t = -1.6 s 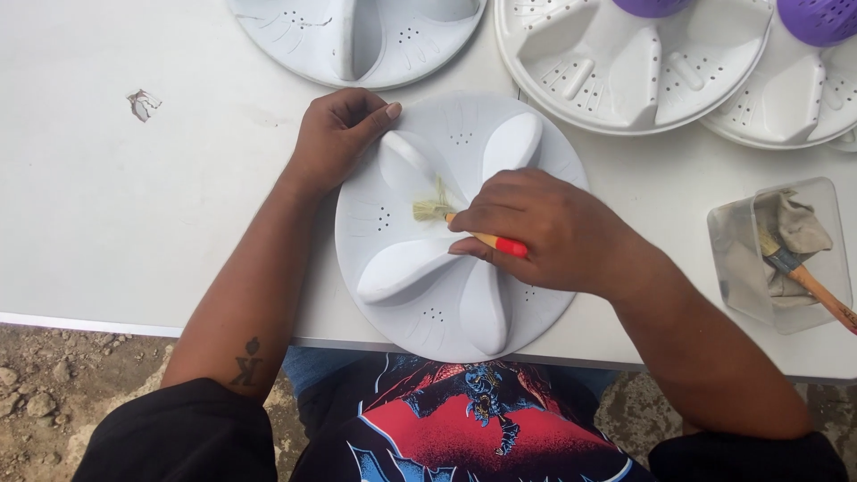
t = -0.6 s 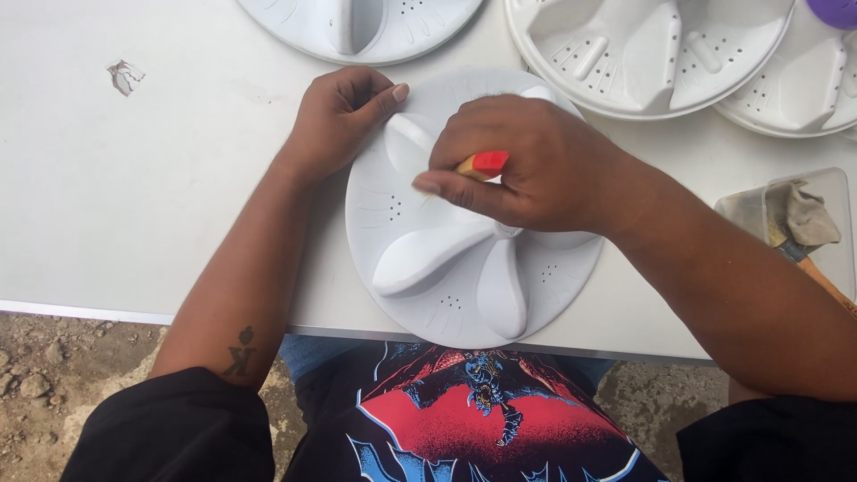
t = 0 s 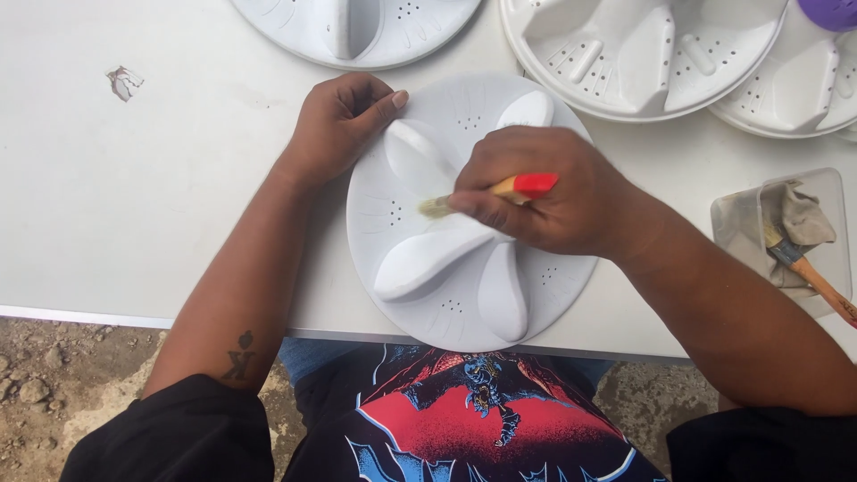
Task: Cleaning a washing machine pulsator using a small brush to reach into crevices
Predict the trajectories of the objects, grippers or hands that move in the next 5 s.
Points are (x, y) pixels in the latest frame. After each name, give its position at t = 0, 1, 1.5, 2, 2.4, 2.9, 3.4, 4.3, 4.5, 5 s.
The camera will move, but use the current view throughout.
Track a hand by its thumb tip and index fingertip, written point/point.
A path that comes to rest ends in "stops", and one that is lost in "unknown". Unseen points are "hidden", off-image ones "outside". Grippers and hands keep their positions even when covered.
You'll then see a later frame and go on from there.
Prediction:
small wooden paintbrush with red tip and pale bristles: (493, 194) (619, 213) (650, 186) (650, 254) (628, 323) (602, 302) (576, 296) (554, 345) (533, 362) (562, 291)
right hand: (455, 209)/(471, 213) (654, 169)/(611, 210) (667, 145)/(610, 183) (689, 234)/(637, 246) (633, 347)/(620, 320) (631, 290)/(587, 295) (586, 291)/(564, 292) (528, 348)/(527, 325) (511, 353)/(510, 350) (565, 309)/(564, 301)

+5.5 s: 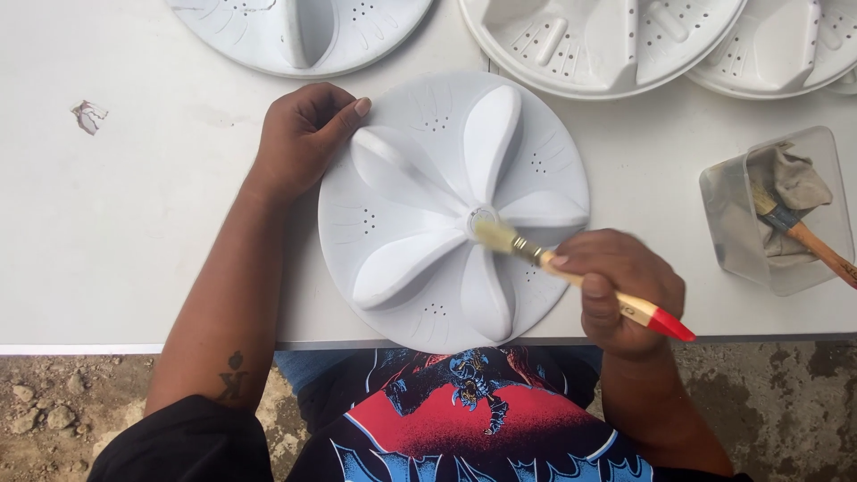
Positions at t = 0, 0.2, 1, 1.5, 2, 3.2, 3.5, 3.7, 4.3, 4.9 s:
small wooden paintbrush with red tip and pale bristles: (580, 278) (554, 313) (627, 229) (596, 286) (596, 284) (627, 267) (608, 189) (574, 191) (568, 171) (582, 147)
left hand: (364, 104)/(359, 122) (364, 102)/(357, 119) (363, 108)/(355, 108) (539, 302)/(541, 247) (510, 253)/(525, 269) (476, 235)/(487, 223) (392, 147)/(403, 130) (399, 147)/(401, 121) (395, 154)/(404, 128) (393, 154)/(403, 129)
right hand: (590, 276)/(562, 264) (538, 293)/(533, 299) (690, 211)/(634, 219) (598, 283)/(553, 274) (603, 306)/(574, 284) (556, 243)/(563, 223) (553, 175)/(556, 155) (516, 191)/(514, 173) (524, 169)/(520, 154) (530, 156)/(528, 139)

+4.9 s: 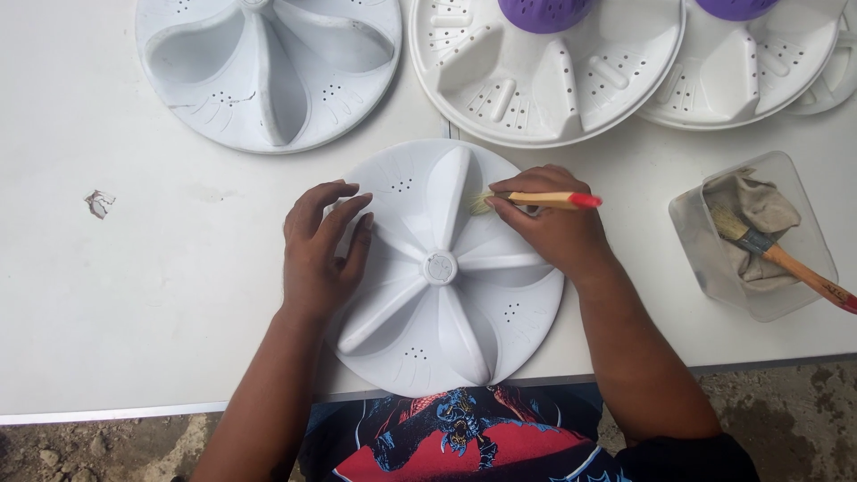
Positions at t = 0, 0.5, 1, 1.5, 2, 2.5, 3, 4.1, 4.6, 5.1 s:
small wooden paintbrush with red tip and pale bristles: (536, 199) (526, 207) (520, 200) (533, 212) (555, 183) (528, 175) (544, 140) (535, 154) (529, 145) (532, 167)
right hand: (489, 210)/(485, 196) (488, 212)/(482, 197) (497, 206)/(497, 191) (483, 218)/(479, 202) (495, 207)/(494, 190) (485, 169)/(487, 159) (488, 141)/(496, 137) (483, 151)/(485, 156) (487, 162)/(488, 176) (484, 181)/(484, 192)

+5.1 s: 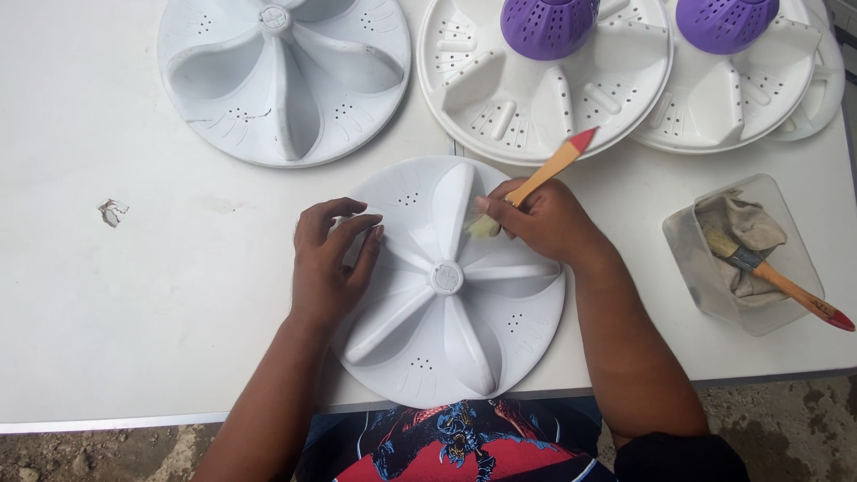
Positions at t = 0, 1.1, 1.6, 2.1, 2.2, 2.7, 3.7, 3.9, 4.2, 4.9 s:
small wooden paintbrush with red tip and pale bristles: (533, 183) (504, 199) (431, 162) (423, 208) (425, 180) (441, 194) (374, 234) (366, 239) (358, 245) (361, 223)
left hand: (375, 230)/(377, 218) (375, 228)/(376, 217) (338, 219)/(343, 200) (341, 219)/(339, 201) (341, 220)/(338, 201) (342, 219)/(338, 200) (214, 215)/(245, 203) (215, 221)/(245, 208) (231, 224)/(255, 212) (251, 224)/(267, 213)
right hand: (487, 195)/(487, 206) (456, 212)/(471, 200) (399, 180)/(389, 160) (404, 212)/(395, 205) (411, 176)/(405, 167) (407, 200)/(397, 193) (347, 253)/(350, 237) (355, 252)/(351, 241) (348, 254)/(340, 249) (341, 261)/(338, 241)

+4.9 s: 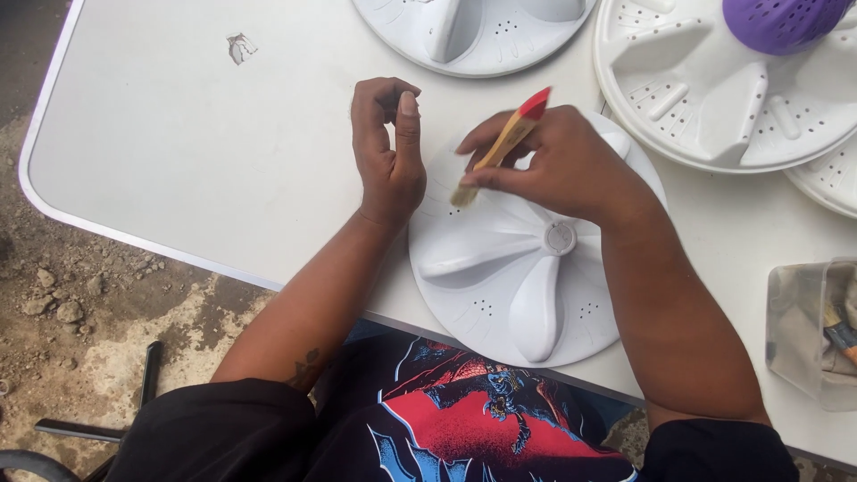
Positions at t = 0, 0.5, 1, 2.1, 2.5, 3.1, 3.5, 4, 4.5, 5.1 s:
small wooden paintbrush with red tip and pale bristles: (501, 147) (489, 128) (495, 136) (494, 220) (483, 217) (467, 293) (503, 321) (550, 338) (561, 361) (539, 391)
left hand: (404, 103)/(416, 100) (401, 103)/(415, 98) (399, 104)/(412, 94) (402, 105)/(415, 101) (398, 104)/(412, 100) (399, 103)/(414, 99) (491, 154)/(491, 131) stops
right hand: (465, 179)/(466, 158) (462, 132)/(472, 133) (463, 159)/(467, 147) (456, 240)/(455, 231) (471, 216)/(487, 218) (448, 304)/(436, 296) (512, 304)/(487, 306) (522, 329)/(517, 329) (527, 340)/(519, 329) (554, 387)/(539, 393)

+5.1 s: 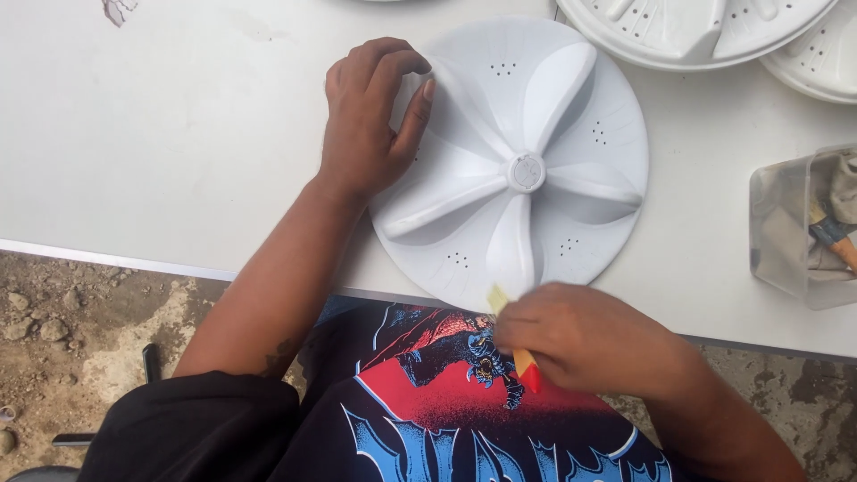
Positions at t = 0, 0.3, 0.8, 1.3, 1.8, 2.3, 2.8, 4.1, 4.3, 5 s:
small wooden paintbrush with red tip and pale bristles: (516, 340) (556, 258) (512, 290) (545, 264) (643, 234) (591, 264) (594, 264) (602, 215) (604, 194) (559, 187)
right hand: (530, 334)/(515, 342) (533, 262)/(514, 251) (498, 291)/(501, 289) (504, 250)/(511, 246) (584, 229)/(593, 221) (554, 247)/(554, 243) (563, 279)/(557, 275) (555, 225)/(557, 211) (557, 184)/(557, 174) (523, 196)/(519, 189)

